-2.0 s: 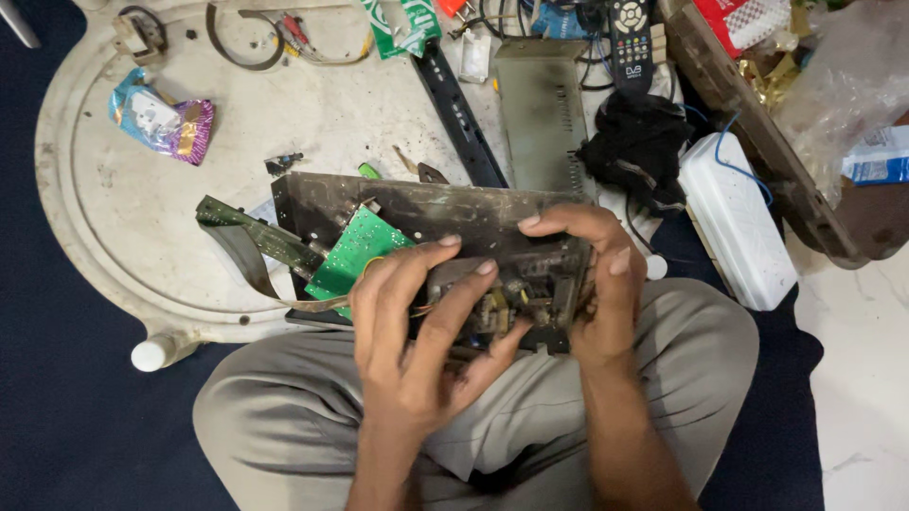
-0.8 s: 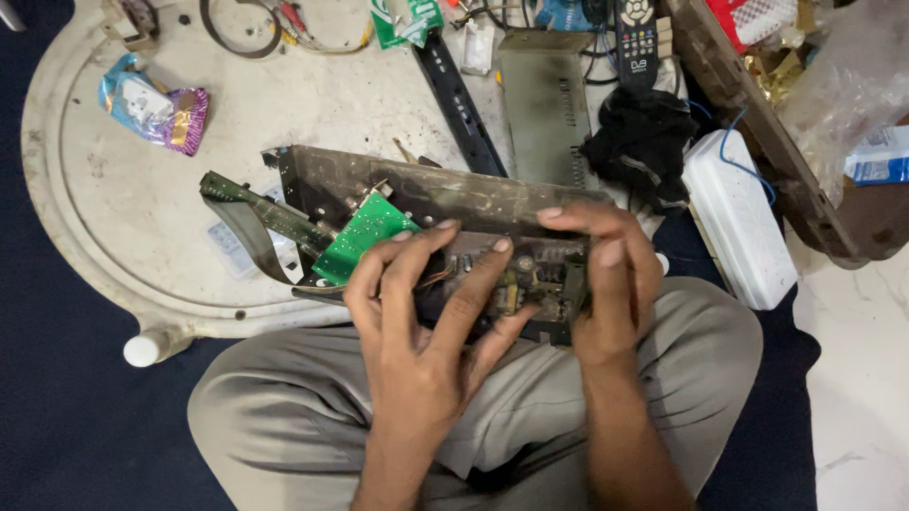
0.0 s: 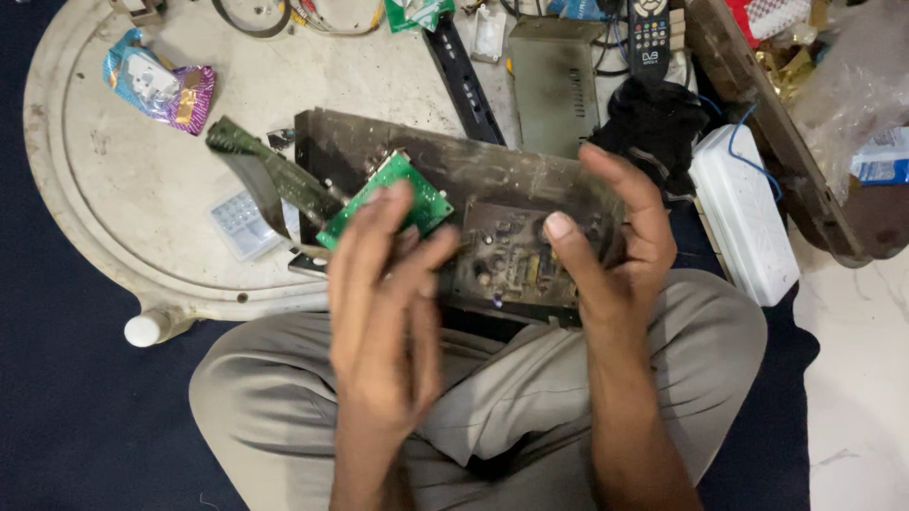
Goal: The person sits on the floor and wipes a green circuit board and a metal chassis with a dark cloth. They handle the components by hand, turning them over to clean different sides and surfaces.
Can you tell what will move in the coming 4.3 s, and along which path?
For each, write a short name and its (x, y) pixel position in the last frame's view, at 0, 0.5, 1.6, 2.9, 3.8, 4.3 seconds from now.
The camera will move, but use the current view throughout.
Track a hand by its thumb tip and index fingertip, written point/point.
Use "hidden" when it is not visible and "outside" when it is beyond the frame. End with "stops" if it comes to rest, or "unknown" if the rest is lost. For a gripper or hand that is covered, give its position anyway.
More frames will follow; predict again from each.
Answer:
dark metal chassis: (457, 213) (470, 205) (485, 206) (503, 200) (508, 199) (494, 195)
green circuit board: (391, 203) (404, 199) (399, 228) (423, 217) (430, 213) (412, 211)
narrow orange and green display board: (274, 170) (293, 147) (267, 145) (296, 119) (313, 117) (296, 120)
brown power supply board: (523, 258) (540, 260) (556, 283) (574, 291) (579, 289) (555, 273)
left hand: (421, 277)/(440, 233) (475, 266)/(365, 233) (489, 293)/(422, 290) (506, 295)/(505, 242) (515, 293)/(517, 239) (490, 276)/(481, 231)
right hand: (555, 224)/(590, 170) (572, 221)/(619, 154) (575, 281)/(634, 241) (599, 279)/(660, 256) (596, 280)/(643, 257) (568, 264)/(633, 257)

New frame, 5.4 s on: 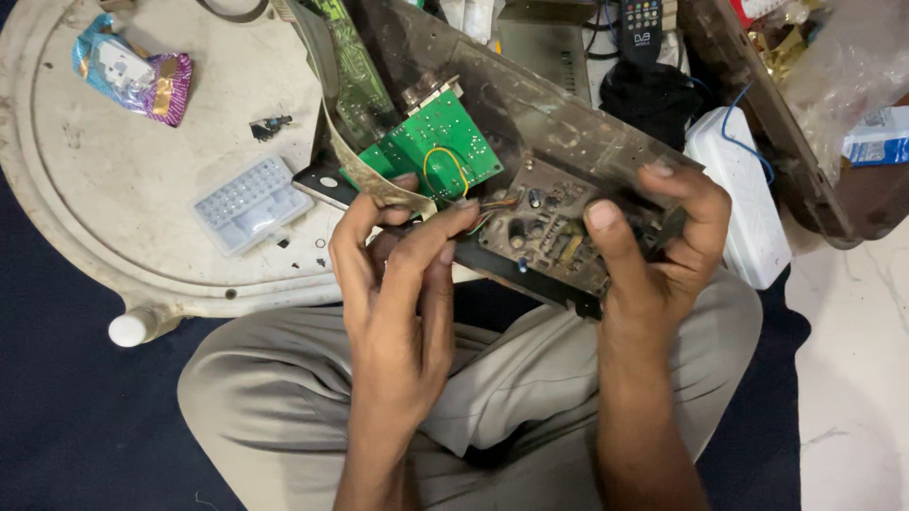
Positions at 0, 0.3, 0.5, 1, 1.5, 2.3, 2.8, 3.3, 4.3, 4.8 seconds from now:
dark metal chassis: (504, 159) (505, 158) (509, 155) (498, 157) (486, 154) (487, 157) (497, 151) (494, 151) (498, 140) (492, 141)
green circuit board: (429, 149) (439, 148) (457, 141) (436, 146) (423, 151) (389, 163) (405, 136) (404, 131) (424, 91) (418, 95)
narrow orange and green display board: (355, 64) (363, 67) (377, 61) (348, 61) (336, 68) (309, 85) (344, 73) (350, 73) (374, 49) (362, 45)
brown power supply board: (565, 230) (571, 228) (582, 225) (567, 223) (559, 223) (556, 227) (552, 209) (552, 207) (538, 187) (544, 191)
left hand: (444, 252)/(462, 214) (447, 275)/(472, 233) (458, 264)/(463, 239) (527, 285)/(468, 223) (501, 269)/(459, 231) (476, 249)/(448, 217) (476, 235)/(447, 209) (474, 230)/(452, 205) (541, 271)/(552, 237) (539, 276)/(529, 251)
right hand: (599, 211)/(652, 189) (616, 207)/(672, 181) (634, 205)/(691, 170) (618, 211)/(691, 168) (592, 218)/(686, 176) (570, 237)/(671, 219) (566, 221)/(660, 202) (570, 223)/(663, 202) (628, 187)/(655, 121) (647, 192)/(645, 131)

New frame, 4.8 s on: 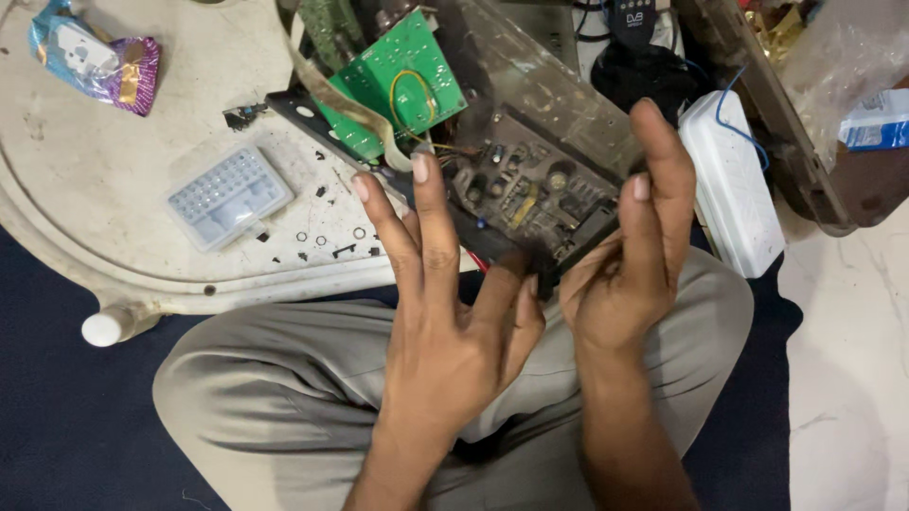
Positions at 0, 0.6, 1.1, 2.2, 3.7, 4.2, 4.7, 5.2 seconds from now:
dark metal chassis: (476, 135) (444, 139) (449, 137) (449, 165) (476, 181) (480, 185) (491, 165) (486, 170)
green circuit board: (395, 85) (356, 128) (368, 120) (446, 151) (429, 212) (451, 201) (459, 193) (446, 198)
narrow orange and green display board: (330, 28) (278, 52) (303, 53) (466, 25) (379, 194) (440, 190) (422, 184) (384, 180)
brown power supply board: (531, 189) (500, 199) (501, 196) (482, 259) hidden hidden hidden (425, 262)
left hand: (526, 279)/(516, 253) (501, 279)/(505, 246) (508, 266)/(503, 248) (420, 258)/(376, 210) (418, 266)/(343, 235) (443, 244)/(399, 217) (469, 251)/(380, 178) (371, 240)/(358, 215)
right hand: (641, 191)/(640, 125) (589, 195)/(577, 148) (591, 184)/(595, 127) (546, 184)/(603, 112) (536, 173)/(541, 136) (537, 181)/(577, 126) (556, 186)/(515, 147) (491, 193)/(503, 142)

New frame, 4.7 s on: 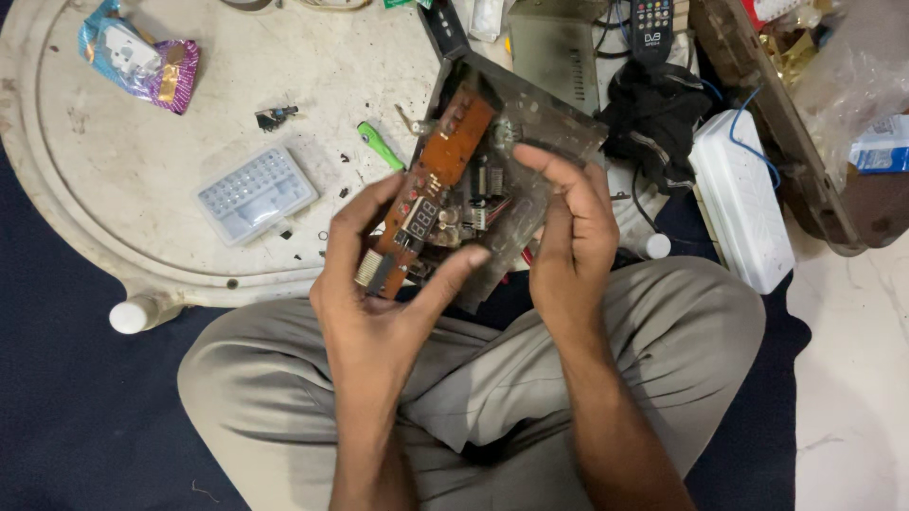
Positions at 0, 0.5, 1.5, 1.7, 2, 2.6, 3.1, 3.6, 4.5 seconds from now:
dark metal chassis: (497, 173) (492, 177) (513, 145) (511, 147) (510, 145) (492, 156) (487, 165) (450, 165) (458, 185)
green circuit board: (466, 199) (453, 203) (464, 162) (462, 163) (434, 170) (376, 162) (389, 170) (473, 175) (362, 154)
narrow orange and green display board: (430, 189) (395, 184) (349, 193) (359, 174) (313, 166) hidden hidden (337, 237) hidden
brown power supply board: hidden (432, 262) (445, 250) (444, 249) (443, 248) (442, 246) (438, 248) (427, 256) (408, 272)
left hand: (473, 253)/(391, 182) (381, 240)/(370, 216) (399, 218)/(273, 197) (438, 229)/(373, 203) (436, 224)/(375, 175) (397, 229)/(319, 188) (392, 222)/(335, 204) (521, 246)/(505, 212) (329, 232)/(325, 211)
right hand: (559, 195)/(520, 156) (495, 199)/(508, 151) (496, 195)/(545, 142) (495, 198)/(543, 139) (478, 211)/(533, 148) (493, 204)/(519, 152) (489, 202)/(508, 159) (557, 212)/(500, 170) (541, 195)/(494, 162)

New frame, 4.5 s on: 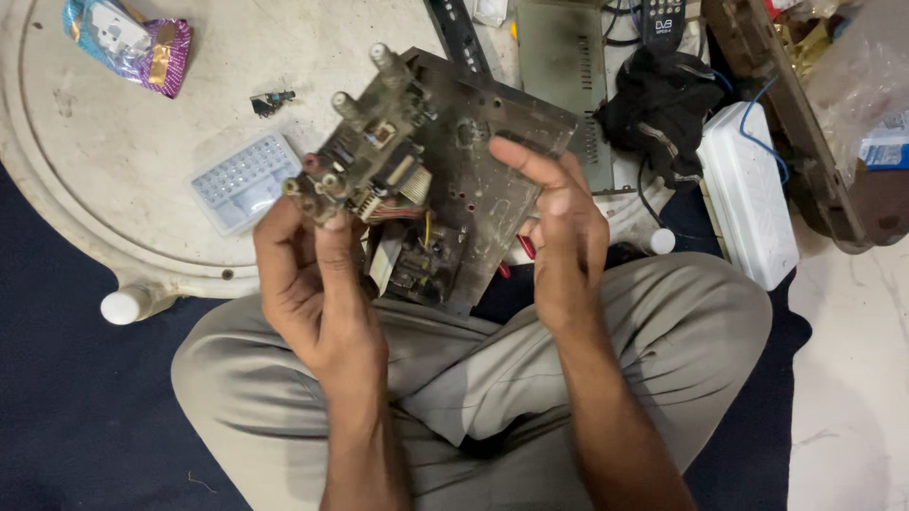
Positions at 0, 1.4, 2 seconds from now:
green circuit board: (369, 142) (500, 143) (477, 148)
left hand: (333, 224)/(329, 201) (459, 222)/(409, 180) (451, 213)/(416, 169)
right hand: (558, 191)/(506, 154) (545, 167)/(526, 173) (503, 193)/(504, 186)

